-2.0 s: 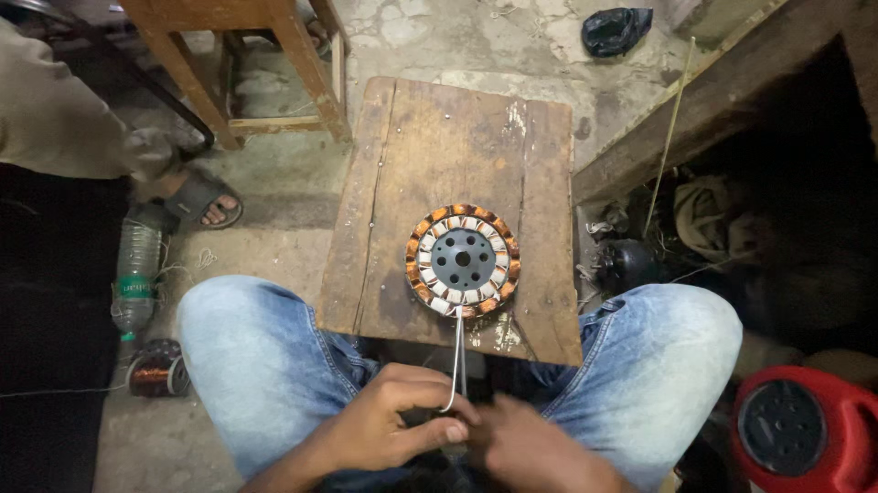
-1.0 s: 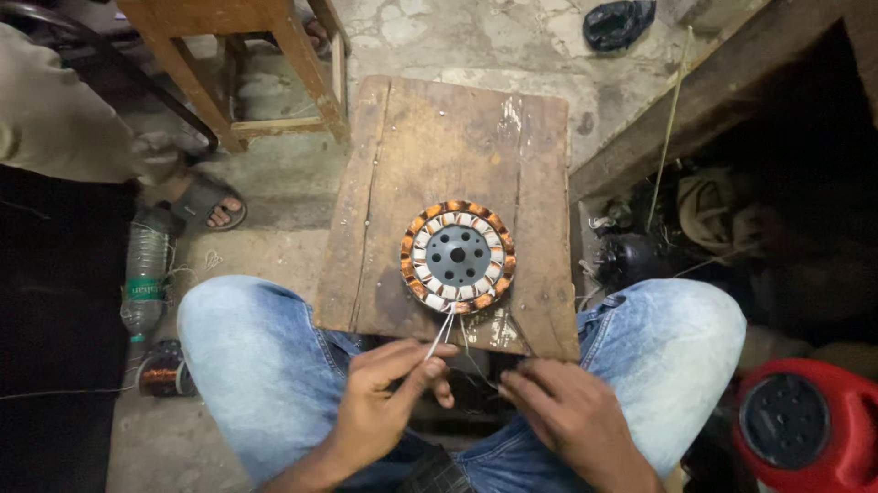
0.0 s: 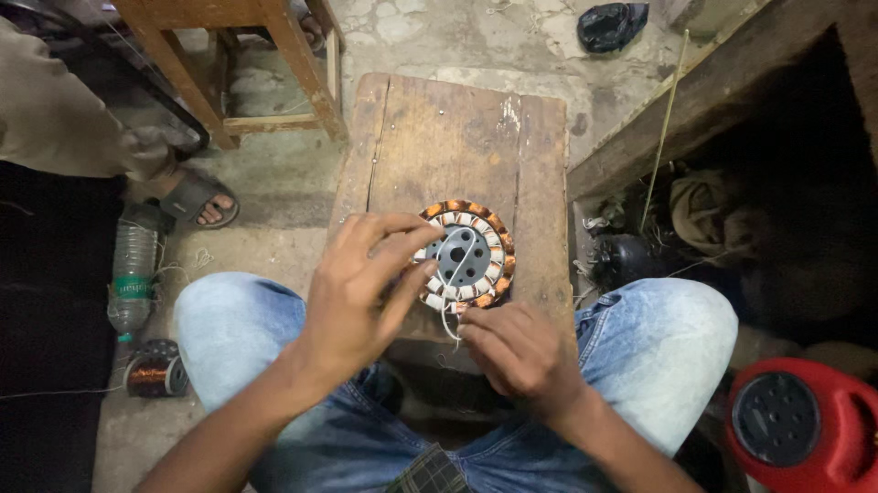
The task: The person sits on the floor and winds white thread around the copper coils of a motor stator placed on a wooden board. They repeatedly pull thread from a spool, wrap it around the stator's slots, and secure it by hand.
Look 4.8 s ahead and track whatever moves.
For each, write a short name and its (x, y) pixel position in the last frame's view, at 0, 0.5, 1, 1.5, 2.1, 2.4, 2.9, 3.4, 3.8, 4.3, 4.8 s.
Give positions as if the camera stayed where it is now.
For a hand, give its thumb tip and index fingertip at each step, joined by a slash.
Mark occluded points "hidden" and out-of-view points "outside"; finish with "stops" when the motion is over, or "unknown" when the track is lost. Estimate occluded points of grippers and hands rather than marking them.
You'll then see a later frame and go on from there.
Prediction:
white thread: (450, 279) (449, 275) (448, 276) (454, 274) (465, 296) (468, 294) (457, 393) (484, 372) (441, 378) (437, 407) (450, 402)
left hand: (423, 271)/(428, 238) (436, 320)/(433, 294) (436, 326)/(440, 295) (439, 328)/(454, 299) (435, 331)/(454, 300) (438, 331)/(453, 298) (437, 333)/(452, 302) (436, 331)/(447, 300) (416, 317)/(433, 285) (435, 372)/(449, 353) (414, 431)/(398, 372)
right hand: (471, 341)/(467, 324) (459, 299)/(462, 285) (459, 286)/(460, 273) (467, 273)/(474, 264) (447, 389)/(457, 381) (453, 345)/(461, 335) (465, 351)/(484, 327) (493, 392)/(488, 389) (447, 400)/(437, 400) (442, 419)/(437, 416) (577, 404)/(572, 397)

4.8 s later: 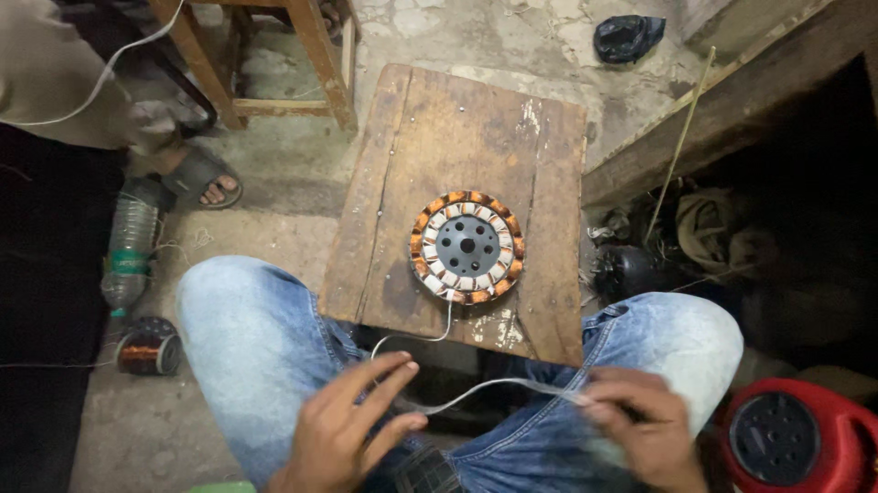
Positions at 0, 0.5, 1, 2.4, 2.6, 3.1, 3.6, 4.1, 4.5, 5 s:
white thread: (460, 397) (382, 361) (324, 330) (295, 321) (296, 323) (315, 329) (292, 304) (282, 297) (272, 312) (268, 317)
left hand: (425, 424)/(411, 365) (210, 340)/(259, 333) (450, 425)/(455, 405) (435, 396)/(440, 380) (426, 413)/(432, 389) (497, 477)/(515, 431) (491, 338)/(500, 295) (481, 332)/(485, 306) (448, 306)/(454, 292) (452, 321)/(430, 312)
right hand: (585, 406)/(580, 400) (562, 375)/(557, 357) (486, 402)/(489, 387) (522, 352)/(521, 334) (565, 322)/(563, 300) (591, 280)/(589, 260) (513, 349)/(508, 348) (510, 343)/(495, 340) (502, 321)/(508, 309) (522, 294)/(532, 285)

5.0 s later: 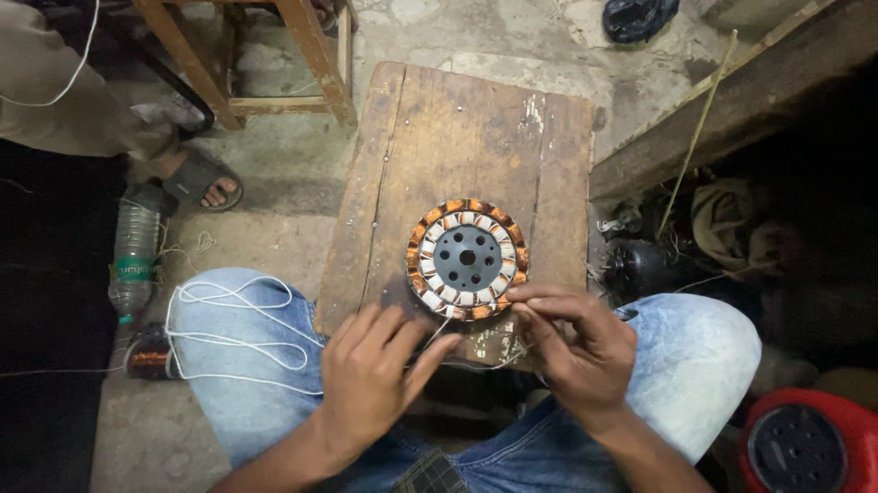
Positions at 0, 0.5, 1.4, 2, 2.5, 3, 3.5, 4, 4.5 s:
white thread: (254, 342) (251, 339) (252, 345) (300, 356) (310, 362) (312, 396) (322, 394) (352, 384) (354, 383)
left hand: (449, 340)/(426, 330) (437, 333)/(422, 332) (444, 371)/(458, 350) (450, 458)/(472, 436) (416, 487)/(446, 485) (405, 481)/(423, 480) outside/(437, 483) (436, 478)/(436, 465) (428, 475)/(428, 461)
right hand: (523, 311)/(533, 302) (499, 298)/(501, 292) (471, 312)/(472, 292) (452, 461)/(442, 438) (461, 440)/(455, 421) (468, 362)/(486, 348) (446, 371)/(452, 360) (452, 369)/(469, 348) (462, 404)/(472, 394)

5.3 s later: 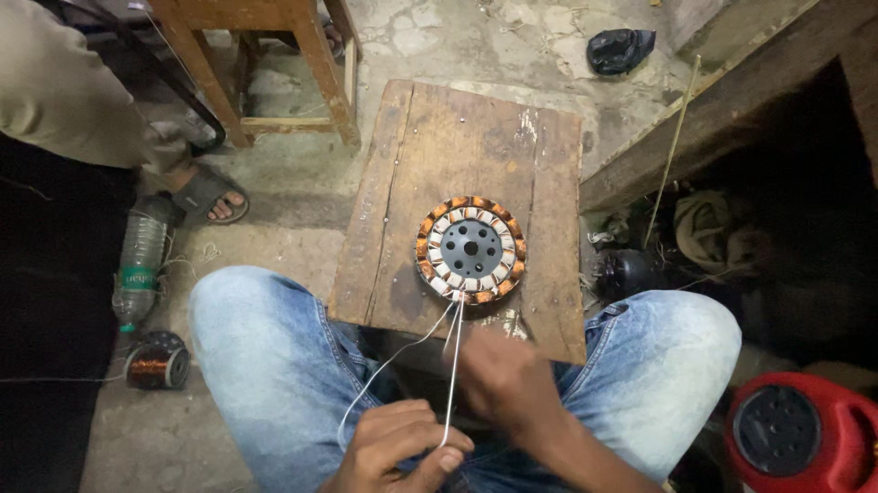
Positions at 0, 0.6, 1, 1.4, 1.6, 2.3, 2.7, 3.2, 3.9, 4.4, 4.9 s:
white thread: (450, 383) (448, 387) (444, 387) (437, 369) (446, 360) (454, 319) (458, 288) (459, 280) (463, 303) (466, 378) (450, 361)
left hand: (460, 452)/(458, 443) (450, 477)/(453, 467) outside/(438, 489) (440, 452)/(444, 429) (430, 358)/(442, 341) (422, 311)/(436, 276) (418, 326)/(432, 301) (423, 333)/(457, 294) (443, 320)/(464, 289) (434, 319)/(463, 288) (438, 325)/(461, 288)
right hand: (455, 380)/(457, 371) (460, 334)/(465, 324) (459, 349)/(472, 321) (451, 434)/(455, 419) outside (467, 354)/(460, 327) (472, 278)/(479, 270) (476, 250)/(486, 249) (463, 332)/(486, 331) (467, 478)/(470, 455) (449, 358)/(454, 346)

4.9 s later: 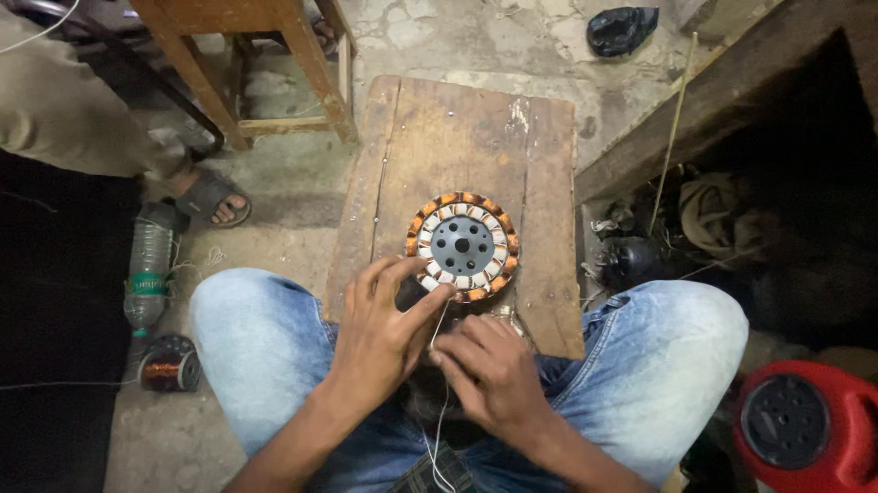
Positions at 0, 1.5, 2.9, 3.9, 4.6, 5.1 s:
white thread: (439, 359) (451, 405) (377, 323) (414, 336) (288, 319) (274, 330)
left hand: (428, 323)/(448, 286) (435, 420)/(444, 401) (369, 322)/(386, 320) (392, 459)/(410, 433) (471, 326)/(469, 284) (432, 276)/(426, 268)
right hand: (438, 356)/(442, 344) (495, 418)/(496, 403) (532, 324)/(531, 304) (654, 251)/(654, 237) (513, 328)/(503, 311) (541, 291)/(532, 269)

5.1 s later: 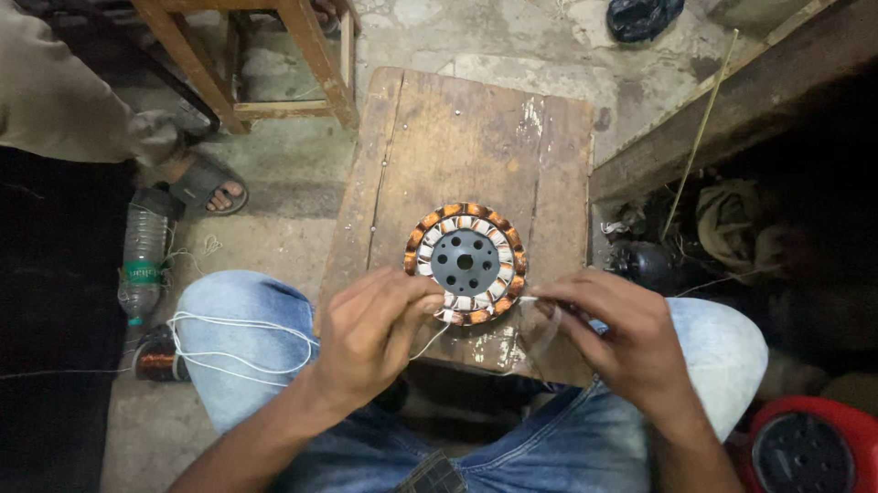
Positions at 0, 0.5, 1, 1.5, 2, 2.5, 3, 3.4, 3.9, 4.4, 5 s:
white thread: (268, 353) (261, 359) (257, 360) (256, 357) (252, 360) (253, 359) (301, 363) (329, 376) (331, 389) (356, 376) (371, 370)
left hand: (439, 301)/(432, 293) (466, 328)/(463, 311) (459, 320)/(451, 315) (456, 352)/(425, 334) (437, 337)/(422, 329) (438, 356)/(455, 332) (449, 415)/(463, 394) outside (356, 425)/(398, 423) (387, 447)/(409, 431) (434, 463)/(441, 446)
right hand: (555, 317)/(546, 293) (505, 328)/(506, 307) (502, 332)/(514, 322) (507, 303)/(508, 297) (492, 303)/(489, 294) (473, 308)/(473, 293) outside/(378, 486) (463, 459)/(458, 416) (459, 444)/(469, 420) (451, 486)/(451, 473) (438, 437)/(436, 422)

